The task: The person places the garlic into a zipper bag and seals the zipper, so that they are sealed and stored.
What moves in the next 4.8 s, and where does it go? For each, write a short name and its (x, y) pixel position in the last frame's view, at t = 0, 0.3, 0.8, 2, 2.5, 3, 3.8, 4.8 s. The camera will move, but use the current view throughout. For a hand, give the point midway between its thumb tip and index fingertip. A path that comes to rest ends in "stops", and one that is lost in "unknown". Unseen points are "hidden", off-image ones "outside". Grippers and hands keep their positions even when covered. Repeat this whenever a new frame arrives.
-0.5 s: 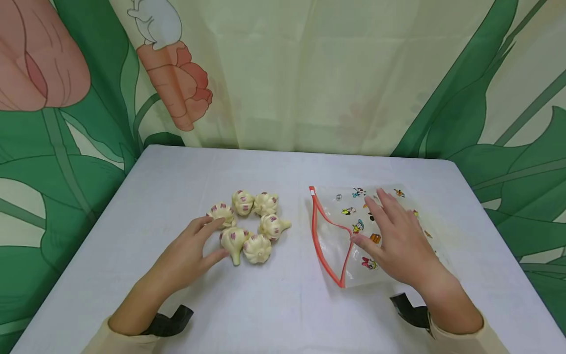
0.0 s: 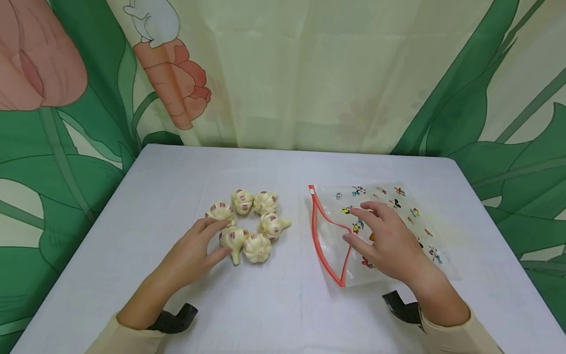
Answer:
garlic bulb: (233, 240) (233, 240) (233, 240) (236, 240) (237, 240) (233, 241) (231, 234) (298, 228)
left hand: (232, 237) (233, 237) (235, 238) (235, 239) (236, 243) (233, 243) (233, 236) (301, 231)
right hand: (352, 225) (346, 237) (340, 240) (353, 228) (354, 227) stops

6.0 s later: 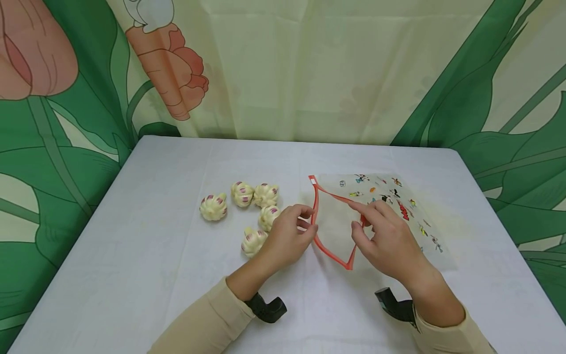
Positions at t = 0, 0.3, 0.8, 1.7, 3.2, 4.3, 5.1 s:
garlic bulb: (253, 242) (253, 242) (253, 242) (253, 242) (257, 242) (258, 242) (278, 233)
left hand: (319, 221) (320, 222) (317, 223) (265, 228) (262, 241) (262, 244) (281, 235)

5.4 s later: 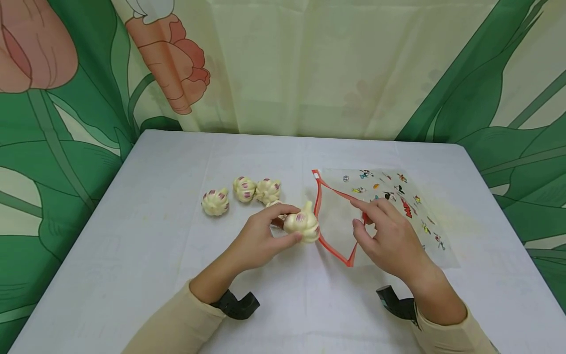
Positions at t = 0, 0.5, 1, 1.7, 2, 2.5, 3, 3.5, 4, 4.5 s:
garlic bulb: (302, 226) (321, 224) (335, 220) hidden hidden hidden hidden hidden hidden hidden
left hand: (303, 226) (324, 223) (326, 219) (327, 221) (326, 220) (319, 221) (296, 211) (285, 211) (284, 214) (286, 221)

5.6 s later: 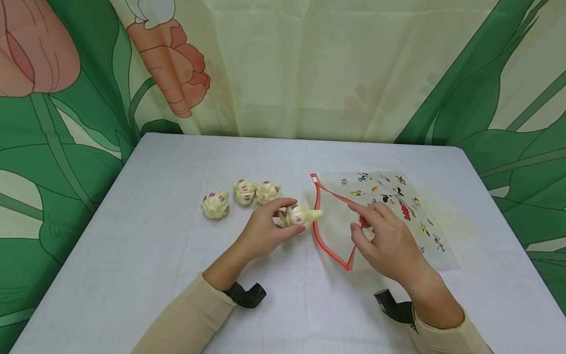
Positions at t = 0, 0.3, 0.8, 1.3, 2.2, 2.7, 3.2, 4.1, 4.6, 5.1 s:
garlic bulb: (298, 216) (312, 217) (325, 218) (331, 223) (335, 226) (345, 219) (345, 217) (345, 228) stops
left hand: (303, 216) (319, 216) (332, 216) (331, 218) (334, 225) (339, 225) (339, 221) (298, 202) (282, 190) (278, 188)

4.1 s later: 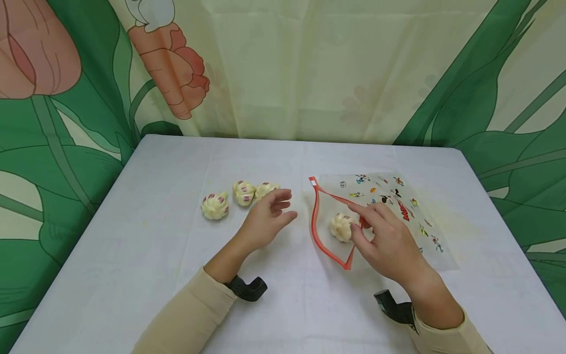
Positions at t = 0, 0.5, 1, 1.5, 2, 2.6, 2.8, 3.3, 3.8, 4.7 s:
garlic bulb: (266, 192) (266, 192) (268, 193) (269, 193) (273, 195) (278, 198) (278, 201) (279, 205) (301, 216) (331, 232)
left hand: (296, 203) (280, 191) (277, 189) (277, 187) (281, 192) (284, 196) (282, 197) (283, 201) (303, 213) (336, 229)

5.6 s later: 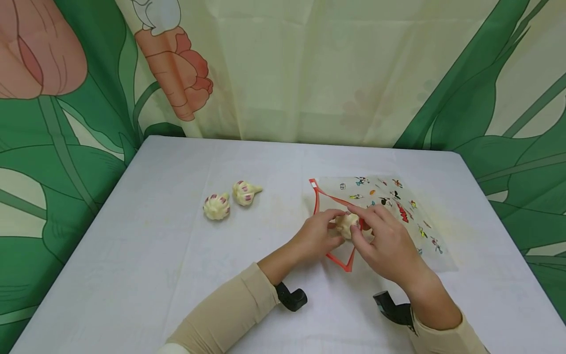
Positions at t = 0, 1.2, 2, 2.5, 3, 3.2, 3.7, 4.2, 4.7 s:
garlic bulb: (245, 193) (245, 193) (245, 193) (246, 194) (247, 191) (247, 191) (255, 197) (271, 207) (292, 212)
left hand: (349, 228) (303, 204) (256, 178) (251, 181) (252, 187) (252, 187) (261, 195) (276, 204) (297, 213)

